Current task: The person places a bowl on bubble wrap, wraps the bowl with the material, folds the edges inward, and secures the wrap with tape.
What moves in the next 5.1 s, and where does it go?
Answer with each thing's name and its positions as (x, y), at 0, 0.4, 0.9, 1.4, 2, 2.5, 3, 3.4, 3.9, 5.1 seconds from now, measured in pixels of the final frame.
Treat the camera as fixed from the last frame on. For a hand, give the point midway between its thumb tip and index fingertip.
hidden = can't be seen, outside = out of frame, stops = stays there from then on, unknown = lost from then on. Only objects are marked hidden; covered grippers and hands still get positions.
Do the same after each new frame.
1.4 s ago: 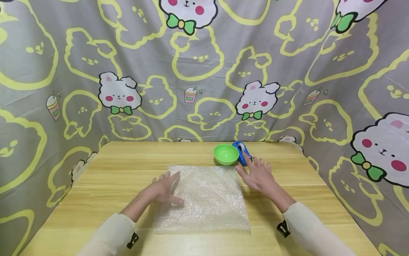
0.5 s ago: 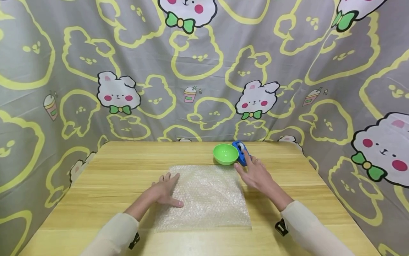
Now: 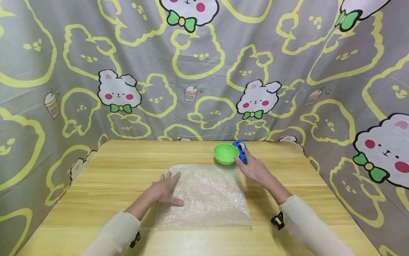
green plastic bowl: (226, 154) (226, 154) (226, 154) (226, 154) (225, 154) (225, 154) (224, 152) (216, 158) (207, 173) (205, 179)
right hand: (242, 152) (243, 146) (239, 146) (238, 148) (238, 151) (238, 152) (237, 151) (229, 155) (219, 168) (215, 172)

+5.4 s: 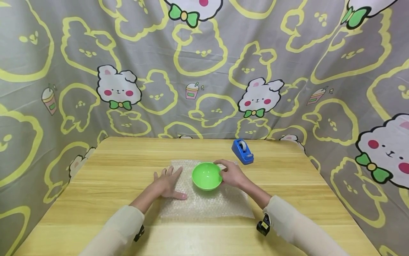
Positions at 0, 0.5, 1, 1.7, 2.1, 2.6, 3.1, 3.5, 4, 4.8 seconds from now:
left hand: (183, 183) (184, 185) (184, 198) (183, 199) (183, 187) (172, 159) (176, 166) (179, 161) (191, 159) (202, 163)
right hand: (216, 169) (209, 171) (210, 176) stops

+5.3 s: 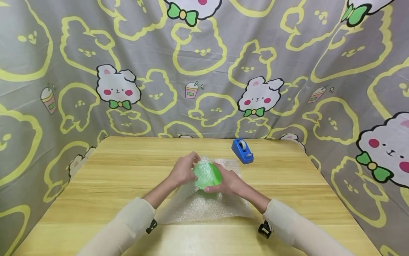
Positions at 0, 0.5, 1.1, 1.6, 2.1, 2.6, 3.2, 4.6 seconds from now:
left hand: (197, 171) (200, 171) (201, 175) stops
right hand: (210, 176) (210, 176) (209, 177) (210, 177) (210, 177) (210, 177) (209, 177) (235, 165)

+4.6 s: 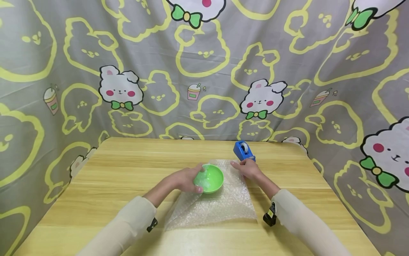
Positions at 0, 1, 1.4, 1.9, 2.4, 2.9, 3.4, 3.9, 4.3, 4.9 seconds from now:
right hand: (237, 167) (220, 163) (219, 161) (217, 162) (212, 164) (212, 169) (213, 169) (213, 170) (213, 169) (219, 165)

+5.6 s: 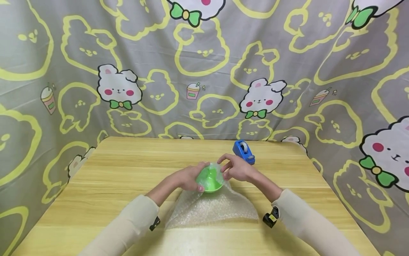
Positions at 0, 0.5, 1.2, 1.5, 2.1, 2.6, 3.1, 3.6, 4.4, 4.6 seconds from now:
right hand: (221, 172) (217, 173) (216, 167) (216, 167) (216, 168) (217, 167) (217, 168) (216, 167) (229, 168) (232, 175)

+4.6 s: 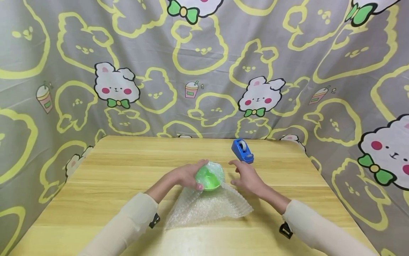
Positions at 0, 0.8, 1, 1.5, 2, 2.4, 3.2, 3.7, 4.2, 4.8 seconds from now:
clear bubble wrap sheet: (208, 195) (209, 194) (208, 193) (205, 191) (200, 189) stops
right hand: (231, 174) (233, 190) (232, 189) (232, 185) (226, 173) (219, 170) stops

